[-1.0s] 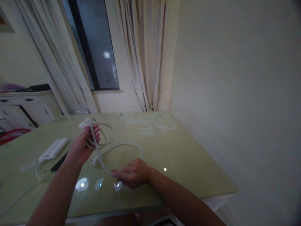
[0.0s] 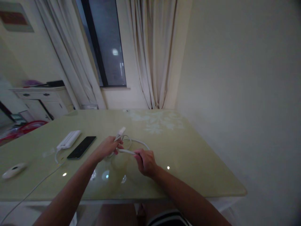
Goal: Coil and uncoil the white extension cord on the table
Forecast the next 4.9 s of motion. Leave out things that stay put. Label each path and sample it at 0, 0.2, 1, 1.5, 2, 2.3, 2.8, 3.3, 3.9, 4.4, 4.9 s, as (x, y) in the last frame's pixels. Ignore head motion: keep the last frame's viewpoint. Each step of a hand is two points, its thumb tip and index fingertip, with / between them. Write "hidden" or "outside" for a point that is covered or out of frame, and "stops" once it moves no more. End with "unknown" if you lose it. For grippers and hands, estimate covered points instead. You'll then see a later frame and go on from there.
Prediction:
white extension cord: (124, 147) (128, 145) (131, 139) (137, 154) (128, 141) (133, 144) (128, 143) (126, 145) (124, 147) (115, 142) (98, 139)
left hand: (123, 141)/(122, 143) (131, 146)/(128, 148) (123, 138)/(127, 139) (134, 141)/(137, 148) (117, 130)/(117, 133) (124, 134)/(126, 137) (120, 133)/(123, 136) (102, 132)/(100, 133) (104, 130)/(104, 137) (87, 115)/(91, 125) (57, 112)/(57, 122)
right hand: (134, 158)/(132, 156) (137, 159)/(134, 156) (154, 133)/(150, 137) (154, 131)/(152, 135) (149, 133)/(147, 138) (148, 134)/(146, 139) (158, 128)/(155, 134) (168, 128)/(168, 132) (162, 130)/(162, 127) (141, 165)/(144, 156) (143, 151)/(145, 155)

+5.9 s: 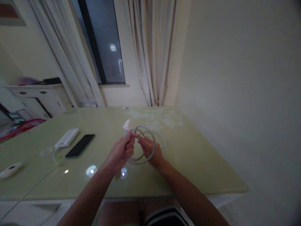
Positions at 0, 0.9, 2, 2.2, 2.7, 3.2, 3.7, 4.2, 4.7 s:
white extension cord: (140, 144) (136, 147) (121, 139) (102, 136) (119, 147) (128, 156) (89, 135) (123, 137) (140, 142)
left hand: (130, 131)/(136, 137) (126, 132)/(132, 139) (102, 127)/(101, 139) (77, 122)/(77, 136) (113, 133)/(107, 146) (133, 142)/(131, 153) (53, 125)/(58, 134) (121, 132)/(121, 144) (148, 150)/(145, 157)
right hand: (140, 142)/(136, 137) (131, 158)/(127, 159) (130, 162)/(137, 161) (134, 154)/(141, 154) (139, 152)/(143, 145) (135, 161)/(141, 135) (137, 148)/(146, 155) (145, 138)/(139, 140) (151, 150)/(143, 151)

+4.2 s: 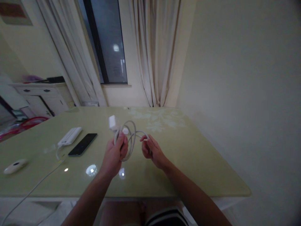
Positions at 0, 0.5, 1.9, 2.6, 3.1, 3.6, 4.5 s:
white extension cord: (127, 137) (144, 142) (134, 140) (118, 133) (150, 137) (175, 127) (177, 127)
left hand: (125, 132)/(125, 144) (152, 150)/(148, 158) (131, 137)/(131, 141) (102, 126)/(106, 139) (145, 133)/(143, 141) (160, 138)/(159, 142) (158, 139)/(157, 143)
right hand: (148, 138)/(142, 140) (154, 151)/(146, 151) (131, 164)/(138, 168) (132, 151)/(136, 148) (158, 129)/(159, 134) (187, 121)/(186, 125) (170, 133)/(172, 129)

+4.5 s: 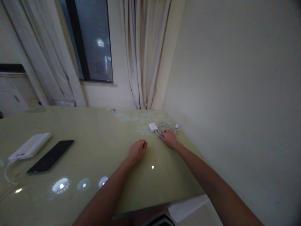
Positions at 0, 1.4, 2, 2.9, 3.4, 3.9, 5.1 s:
white extension cord: (165, 130) (163, 131) (131, 140) (125, 141) (129, 138) (131, 139) (143, 139)
left hand: (147, 143)/(146, 147) (134, 143)/(135, 146) (122, 137)/(119, 141) (93, 137)/(93, 135) (117, 133)/(117, 128) (138, 143)/(139, 142) (114, 134)/(111, 128)
right hand: (159, 136)/(160, 132) (161, 138)/(158, 136) (130, 152)/(125, 150) (173, 130)/(172, 123) (154, 131)/(156, 128) (139, 140)/(137, 143) (178, 128)/(179, 128)

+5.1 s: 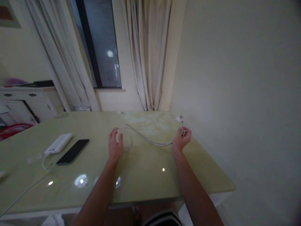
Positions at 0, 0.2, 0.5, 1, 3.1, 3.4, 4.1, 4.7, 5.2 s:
white extension cord: (147, 138) (147, 137) (142, 135) (145, 129) (139, 146) (139, 149) (145, 137) stops
left hand: (121, 134)/(118, 128) (134, 142)/(130, 133) (110, 143)/(115, 135) (127, 137)/(126, 134) (88, 140)/(94, 132) (125, 152)/(131, 148) (131, 135)/(131, 134) (138, 137)/(138, 138) (141, 137)/(144, 142)
right hand: (182, 128)/(183, 128) (181, 128)/(182, 128) (180, 128)/(180, 128) (162, 134)/(162, 132) (192, 128)/(190, 134) (160, 137)/(159, 142) (156, 131)/(155, 133) (140, 138)/(139, 143) (141, 140)/(138, 144)

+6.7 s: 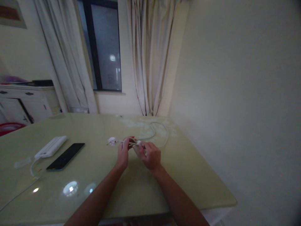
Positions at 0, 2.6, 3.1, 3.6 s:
white extension cord: (143, 137) (133, 138) (128, 142) (127, 145)
right hand: (141, 147)/(141, 143) (152, 128)/(149, 129) (141, 142)/(137, 143) (140, 144)/(138, 148)

